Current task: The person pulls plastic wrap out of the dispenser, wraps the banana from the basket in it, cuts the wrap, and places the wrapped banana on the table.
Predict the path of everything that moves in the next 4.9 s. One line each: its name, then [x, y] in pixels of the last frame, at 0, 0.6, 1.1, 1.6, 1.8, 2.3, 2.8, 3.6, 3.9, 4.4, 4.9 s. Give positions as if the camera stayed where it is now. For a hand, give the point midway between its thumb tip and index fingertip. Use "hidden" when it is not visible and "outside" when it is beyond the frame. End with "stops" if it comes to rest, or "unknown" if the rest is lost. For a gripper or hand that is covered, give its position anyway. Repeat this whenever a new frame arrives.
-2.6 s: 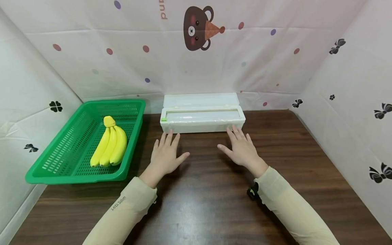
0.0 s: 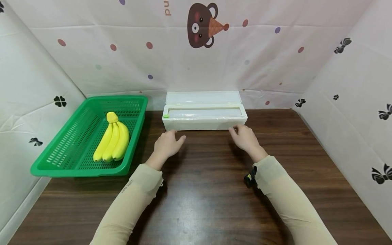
left hand: [181, 135] [179, 132] [179, 131] [179, 130] [179, 129] [177, 126] [175, 123] [175, 124] [174, 122] [174, 120] [173, 116]
right hand: [233, 128] [235, 127] [236, 126] [239, 125] [238, 125] [238, 126] [237, 122] [238, 120] [239, 118] [239, 118] [241, 114]

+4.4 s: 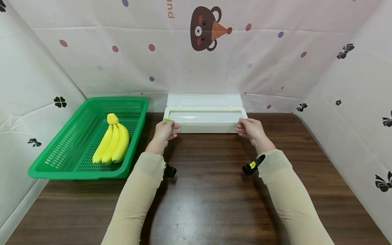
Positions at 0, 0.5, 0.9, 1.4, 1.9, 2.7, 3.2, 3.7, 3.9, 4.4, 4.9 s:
left hand: [175, 122] [174, 118] [173, 116] [173, 114] [173, 113] [173, 111] [172, 110] stops
right hand: [241, 121] [242, 118] [243, 115] [242, 113] [244, 112] [246, 109] [247, 108] [248, 108] [248, 107] stops

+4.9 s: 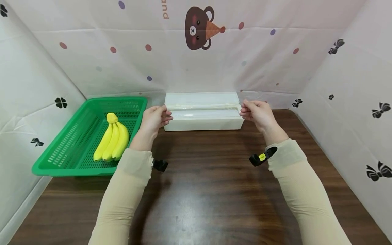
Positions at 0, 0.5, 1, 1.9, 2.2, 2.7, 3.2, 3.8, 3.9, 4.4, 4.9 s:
clear plastic wrap: [204, 110] [204, 111] [204, 113] [204, 116] [205, 117] [204, 119] [205, 122] [205, 125] [205, 125] [205, 128] [205, 130]
left hand: [167, 108] [166, 110] [166, 113] [164, 117] [163, 119] [164, 124] [164, 130] [166, 134] [166, 134] [168, 138] [168, 143]
right hand: [245, 103] [245, 105] [247, 107] [248, 112] [249, 114] [251, 121] [251, 126] [250, 131] [250, 131] [249, 135] [248, 142]

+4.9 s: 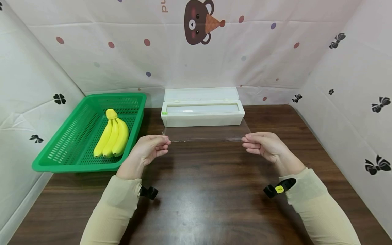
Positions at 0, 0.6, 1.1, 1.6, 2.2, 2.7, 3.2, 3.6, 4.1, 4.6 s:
clear plastic wrap: [205, 126] [205, 128] [205, 130] [205, 131] [205, 132] [205, 134] [205, 135] [206, 136] stops
left hand: [168, 139] [168, 144] [168, 148] [167, 154] [167, 158] [167, 164] [167, 168] [167, 170] [167, 173] [167, 175]
right hand: [248, 137] [249, 142] [248, 146] [248, 150] [249, 152] [249, 157] [249, 160] [249, 162] [249, 165] [249, 168]

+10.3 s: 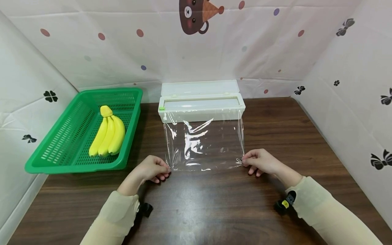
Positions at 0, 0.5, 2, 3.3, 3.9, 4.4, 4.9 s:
left hand: [170, 173] [170, 172] [166, 165] [161, 149] [158, 146] [155, 143] [152, 141]

